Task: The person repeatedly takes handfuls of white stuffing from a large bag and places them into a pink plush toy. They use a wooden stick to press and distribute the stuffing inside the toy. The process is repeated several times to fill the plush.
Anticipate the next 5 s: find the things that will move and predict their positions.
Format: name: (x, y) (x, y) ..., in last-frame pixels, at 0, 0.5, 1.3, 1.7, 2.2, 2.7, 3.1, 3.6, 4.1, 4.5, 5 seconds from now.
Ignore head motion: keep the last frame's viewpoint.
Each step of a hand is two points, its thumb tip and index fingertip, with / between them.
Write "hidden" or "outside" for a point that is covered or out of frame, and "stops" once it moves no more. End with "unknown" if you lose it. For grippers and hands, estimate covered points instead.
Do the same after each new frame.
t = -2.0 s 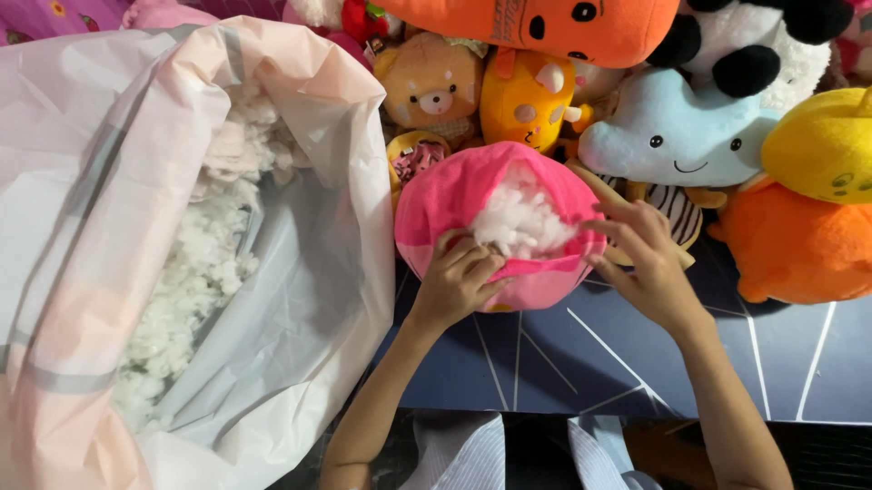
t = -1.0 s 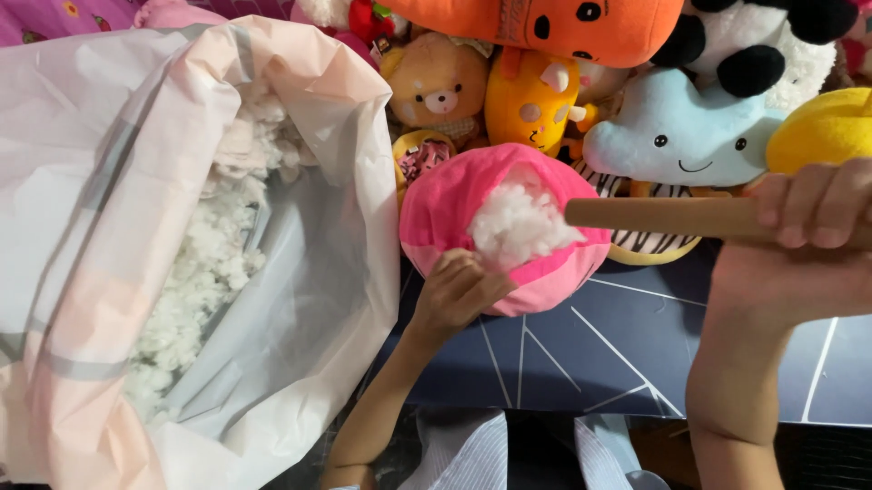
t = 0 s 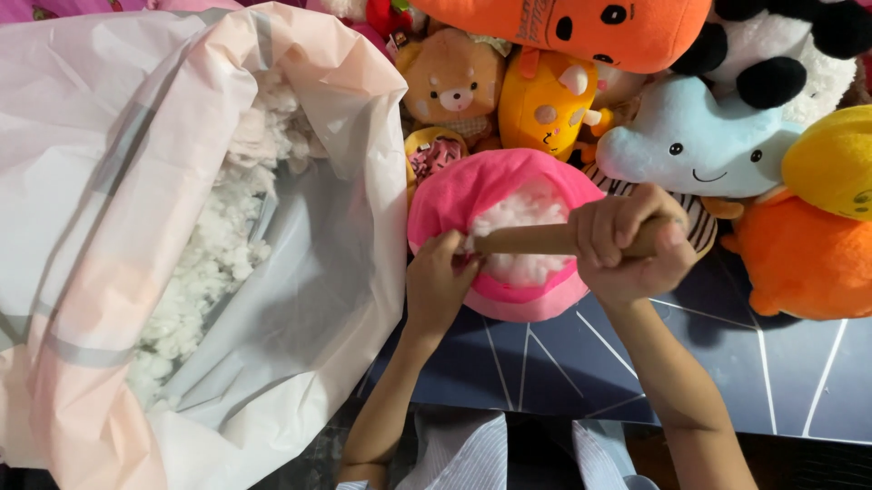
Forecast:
pink plush toy: (507, 233) (508, 223) (510, 214) (511, 213) (506, 212) (517, 208) (505, 209) (511, 208) (504, 206) (505, 210) (512, 209)
wooden stick: (565, 240) (528, 209) (531, 193) (656, 221) (583, 207) (634, 203) (565, 190) (619, 229) (567, 211) (567, 191) (647, 212)
left hand: (483, 257)/(465, 257) (471, 227)/(467, 247) (481, 214)/(483, 210) (479, 213)/(485, 210) (478, 214)/(482, 222) (483, 210)/(488, 220) (490, 209)/(496, 220) (483, 213)/(489, 207) stops
right hand: (681, 228)/(631, 245) (586, 187)/(560, 208) (577, 178)/(555, 193) (837, 240)/(760, 231) (691, 164)/(642, 191) (791, 186)/(713, 206) (645, 137)/(610, 169) (745, 215)/(688, 240) (649, 172)/(609, 201) (627, 163)/(604, 186) (820, 235)/(739, 227)

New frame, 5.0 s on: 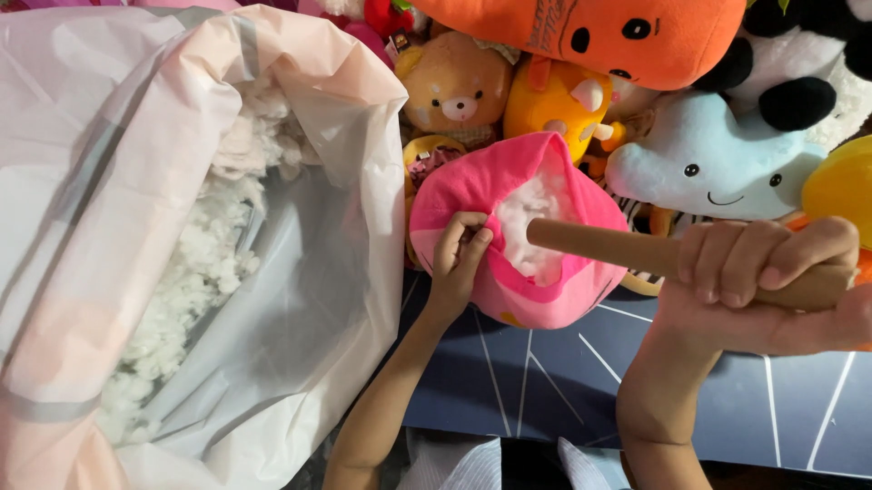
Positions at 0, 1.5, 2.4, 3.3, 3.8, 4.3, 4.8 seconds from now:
wooden stick: (674, 257) (552, 217) (570, 208) (584, 229) (573, 230) (571, 208) (634, 222)
right hand: outside/(781, 282) (586, 217)/(561, 227) (644, 189)/(605, 206) (677, 228)/(635, 240) (631, 187)/(601, 215) (592, 208)/(573, 214) (758, 251)/(700, 259)

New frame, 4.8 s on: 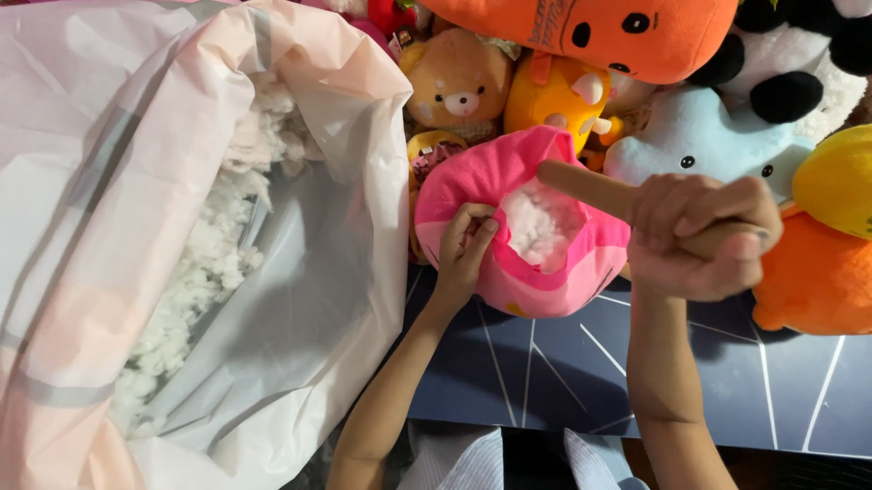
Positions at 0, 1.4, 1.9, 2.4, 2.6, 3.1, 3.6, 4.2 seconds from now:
wooden stick: (634, 204) (565, 223) (667, 236) (606, 225) (561, 227) (604, 251) (593, 255) (550, 243)
left hand: (498, 221)/(504, 221) (497, 228)/(506, 229) (495, 229)/(500, 220) (498, 227)/(504, 224) (501, 228)/(507, 228) (495, 231)/(501, 223) (494, 252)/(514, 255) (491, 265)/(502, 262)
right hand: (752, 227)/(698, 239) (584, 177)/(571, 206) (855, 214)/(752, 237) (679, 189)/(640, 218) (586, 192)/(571, 218) (691, 201)/(655, 235) (673, 231)/(623, 256) (590, 218)/(566, 240)

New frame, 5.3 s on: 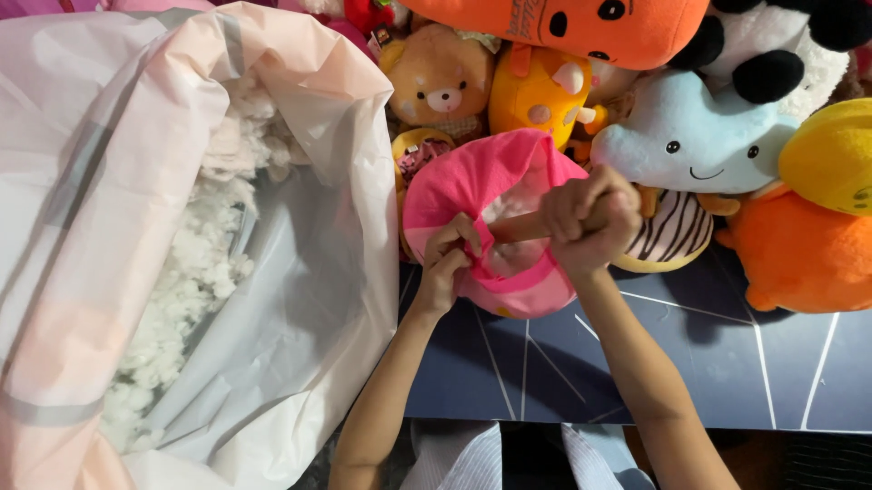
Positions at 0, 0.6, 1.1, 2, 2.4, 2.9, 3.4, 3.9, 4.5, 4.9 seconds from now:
wooden stick: (548, 223) (609, 233) (601, 231) (550, 235) (565, 229) (555, 222) (568, 201) (599, 201) (569, 188) (569, 235)
right hand: (634, 193)/(596, 218) (734, 188)/(683, 224) (736, 201)/(677, 227) (629, 212)/(589, 232) (664, 188)/(622, 214) (604, 202)/(576, 221) (605, 173)/(580, 192) (686, 175)/(642, 196) (638, 153)/(606, 178) (610, 211)/(588, 235)

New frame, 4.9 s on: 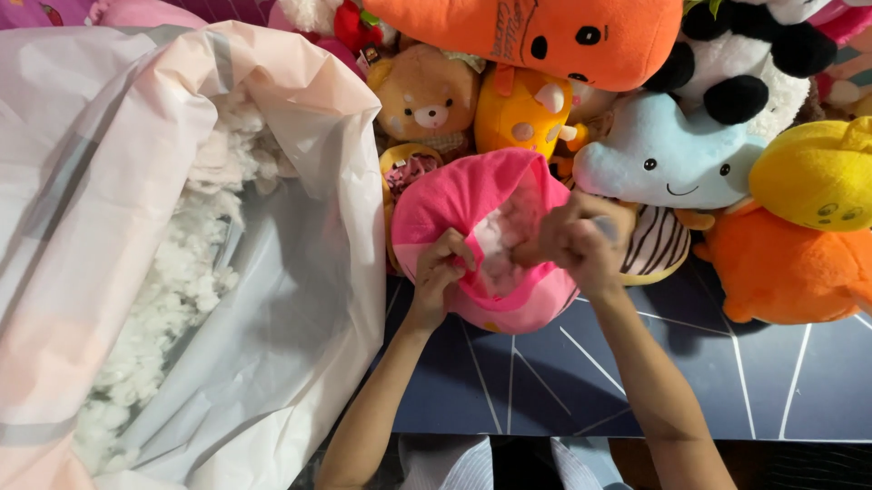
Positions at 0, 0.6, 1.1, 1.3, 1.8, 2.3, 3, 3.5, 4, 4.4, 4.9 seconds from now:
wooden stick: (552, 245) (539, 250) (589, 269) (539, 274) (565, 270) (563, 254) (504, 266) (566, 221) (571, 232) (603, 217) (544, 211)
left hand: (466, 272)/(476, 272) (533, 304)/(511, 288) (522, 301)/(519, 310) (523, 305)/(514, 308) (525, 309)/(512, 300) (511, 295)/(502, 284) (495, 283)/(494, 257) (511, 202)/(495, 152) (500, 180)/(508, 174) (508, 179)/(519, 169) (509, 159)/(525, 181)
right hand: (591, 222)/(571, 245) (552, 215)/(540, 246) (692, 249)/(645, 273) (545, 249)/(538, 276) (644, 223)/(598, 260) (542, 242)/(543, 262) (475, 262)/(489, 269) (594, 186)/(571, 209) (595, 221)/(568, 235) (686, 208)/(639, 227) (554, 192)/(530, 208)

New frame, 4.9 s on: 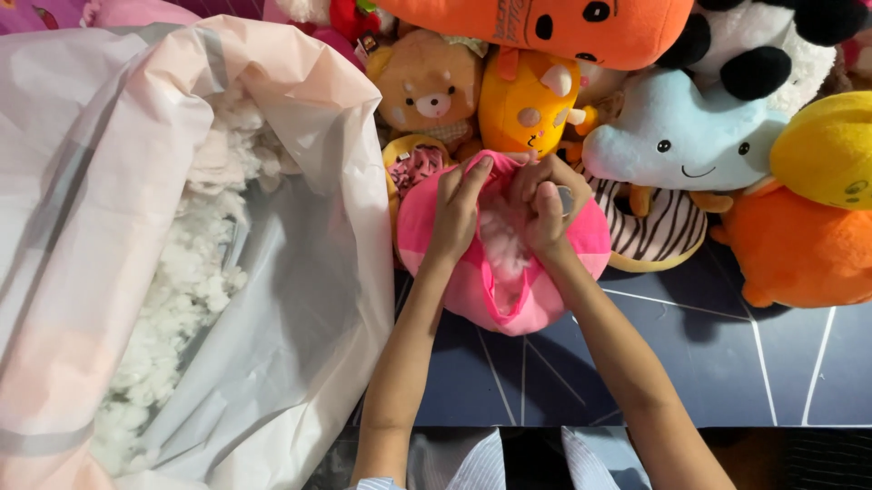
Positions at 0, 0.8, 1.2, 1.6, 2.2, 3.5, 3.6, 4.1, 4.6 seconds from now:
wooden stick: (545, 201) (537, 197) (624, 219) (548, 204) (648, 263) (556, 254) (524, 253) (598, 241) (536, 230)
left hand: (505, 150)/(523, 171) (498, 147)/(514, 176) (507, 180)/(519, 170) (489, 168)/(501, 160) (440, 243)/(436, 250) (470, 268)/(472, 286) (484, 268)/(485, 288) (466, 260)/(471, 270) (476, 271)/(470, 284)
right hand: (554, 182)/(530, 198) (554, 175)/(528, 193) (779, 206)/(707, 222) (591, 197)/(582, 206) (840, 272)/(750, 267) (662, 216)/(612, 237) (555, 236)/(526, 253) (734, 219)/(678, 239) (620, 206)/(580, 225)

